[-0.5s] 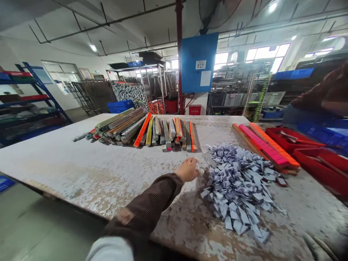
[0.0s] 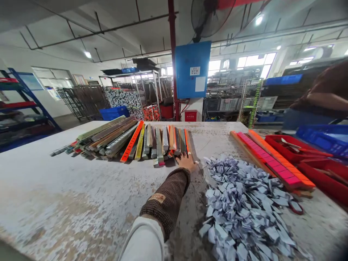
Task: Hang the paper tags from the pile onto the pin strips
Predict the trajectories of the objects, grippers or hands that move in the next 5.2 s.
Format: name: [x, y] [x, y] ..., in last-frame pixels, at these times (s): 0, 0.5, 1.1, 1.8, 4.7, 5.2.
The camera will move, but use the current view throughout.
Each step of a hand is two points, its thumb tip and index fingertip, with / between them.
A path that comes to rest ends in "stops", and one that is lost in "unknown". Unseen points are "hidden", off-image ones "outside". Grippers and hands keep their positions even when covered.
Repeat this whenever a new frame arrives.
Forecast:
orange pin strip: [188, 141] [197, 150] [202, 157] outside outside outside
left hand: [196, 162]/[190, 154] [194, 180]/[194, 170] [201, 176]/[197, 177] outside outside outside

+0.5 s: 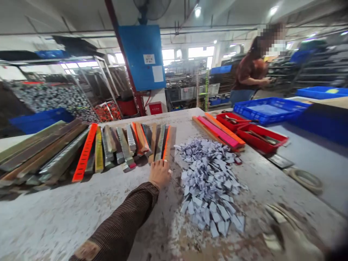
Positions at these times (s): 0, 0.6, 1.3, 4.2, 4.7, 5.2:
orange pin strip: [166, 143] [172, 148] [268, 247] [278, 242] [278, 236] [278, 231]
left hand: [169, 172]/[167, 163] [174, 167]/[170, 169] outside outside outside outside
right hand: [263, 224]/[268, 210] [279, 233]/[277, 216] [265, 260]/[265, 237] outside outside outside

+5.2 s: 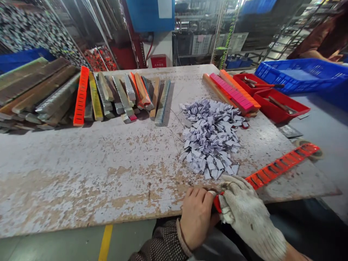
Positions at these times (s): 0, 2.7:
orange pin strip: [266, 175] [281, 180]
left hand: [216, 214]/[214, 200] [265, 239]/[236, 237]

